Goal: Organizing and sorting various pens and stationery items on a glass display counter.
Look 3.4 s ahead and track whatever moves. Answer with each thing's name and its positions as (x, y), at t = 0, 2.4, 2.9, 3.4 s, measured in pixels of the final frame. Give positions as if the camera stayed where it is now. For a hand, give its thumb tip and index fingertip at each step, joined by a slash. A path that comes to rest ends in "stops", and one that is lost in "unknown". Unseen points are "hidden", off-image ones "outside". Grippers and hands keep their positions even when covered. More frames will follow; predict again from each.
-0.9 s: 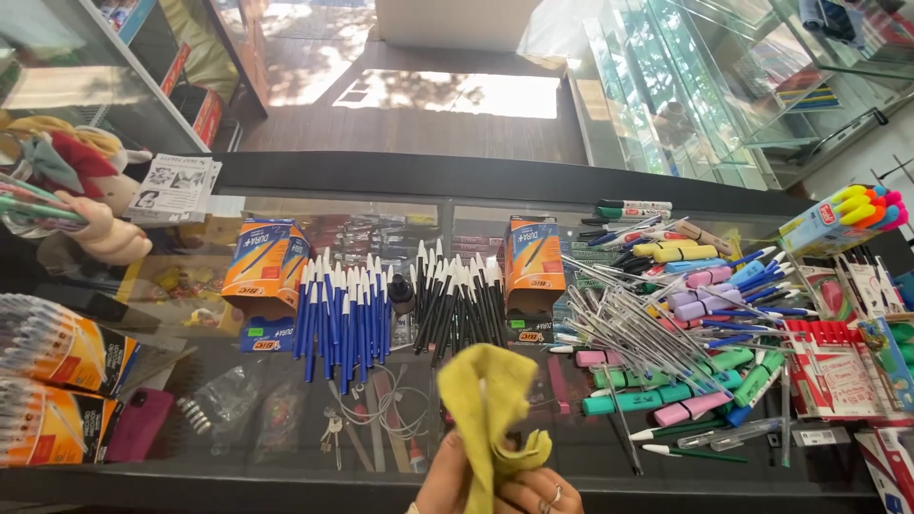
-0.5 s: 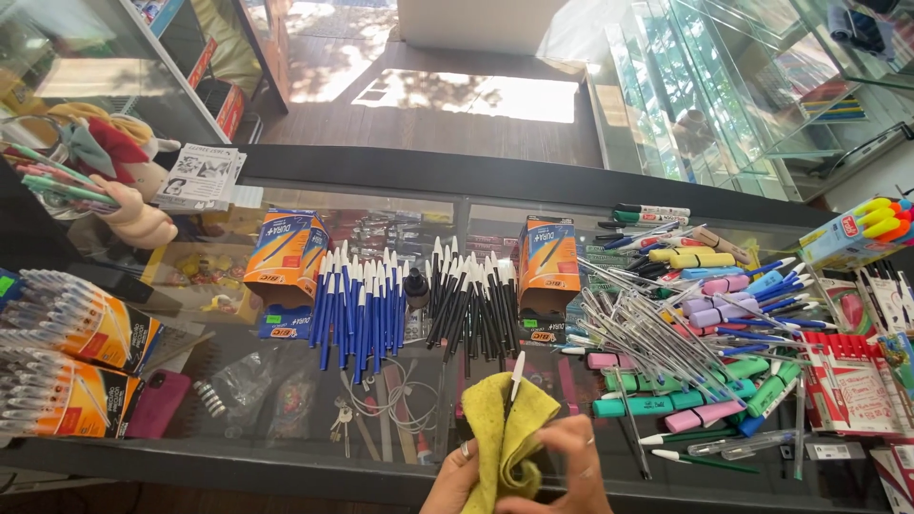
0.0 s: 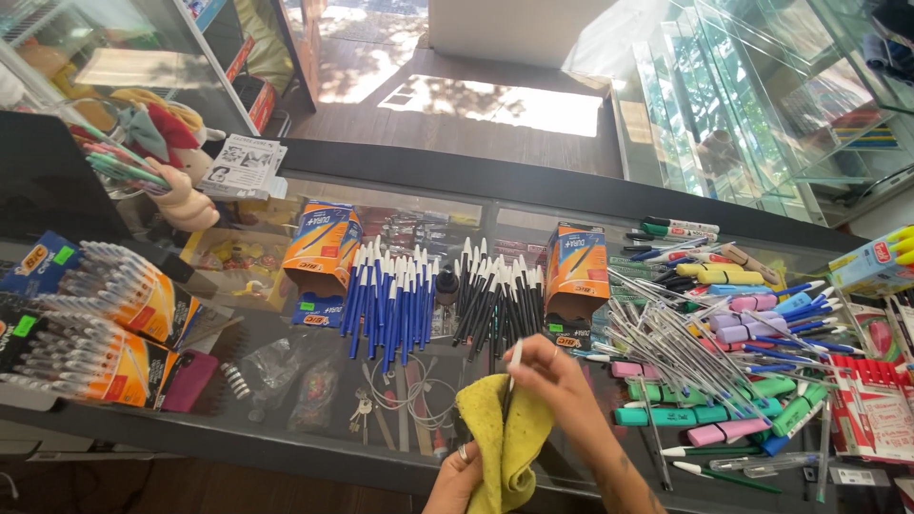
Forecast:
yellow cleaning cloth: (504, 433) hidden hidden (523, 395)
right hand: (512, 365)/(504, 362) (841, 324)/(834, 319) (641, 470)/(641, 461) (565, 508)/(558, 486)

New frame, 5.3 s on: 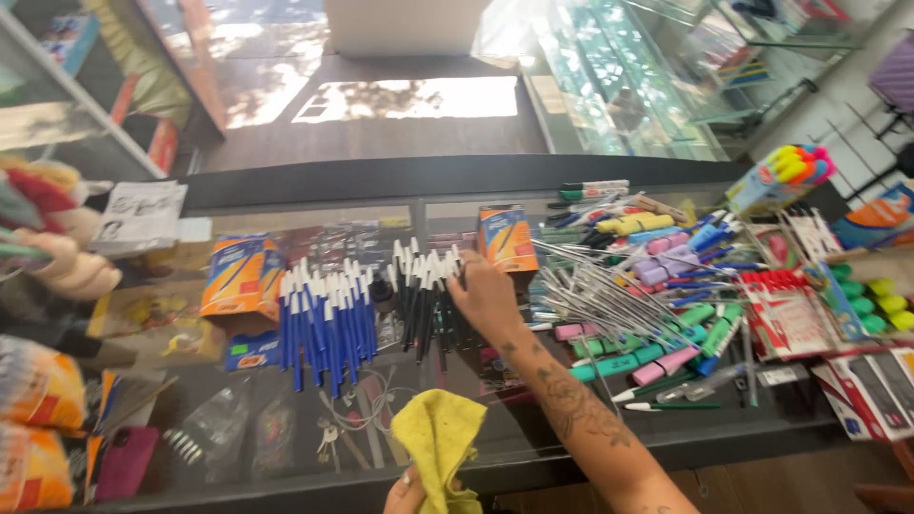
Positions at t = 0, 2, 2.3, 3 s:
yellow cleaning cloth: (437, 443) hidden (503, 381) (458, 408)
blue pen with white cap: hidden (652, 325) (548, 393) (452, 358)
right hand: (453, 279)/(464, 272) (698, 343)/(671, 325) (549, 427)/(559, 410) (482, 427)/(501, 376)

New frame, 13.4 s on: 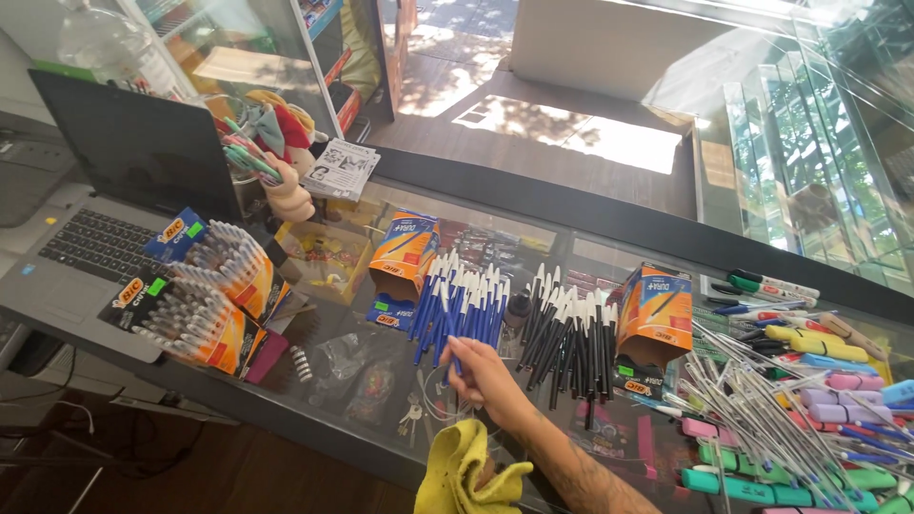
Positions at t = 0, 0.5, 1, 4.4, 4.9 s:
blue pen with white cap: hidden hidden hidden outside (593, 446)
blue pen with white cap: hidden hidden hidden (913, 464) (627, 511)
right hand: (451, 339)/(444, 364) (494, 429)/(489, 440) (752, 488)/(747, 493) outside (622, 467)/(602, 443)

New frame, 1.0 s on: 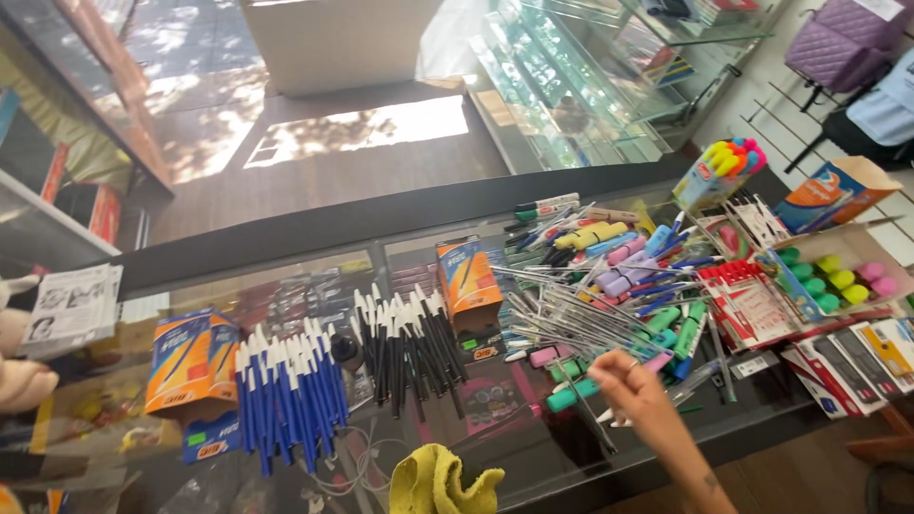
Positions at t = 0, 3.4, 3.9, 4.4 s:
yellow cleaning cloth: (440, 483) hidden hidden (427, 464)
blue pen with white cap: hidden (658, 272) (466, 429) hidden
blue pen with white cap: hidden (652, 307) (515, 466) (477, 485)
right hand: (592, 378)/(591, 383) (663, 266)/(652, 267) (493, 433)/(474, 420) (451, 447)/(440, 455)

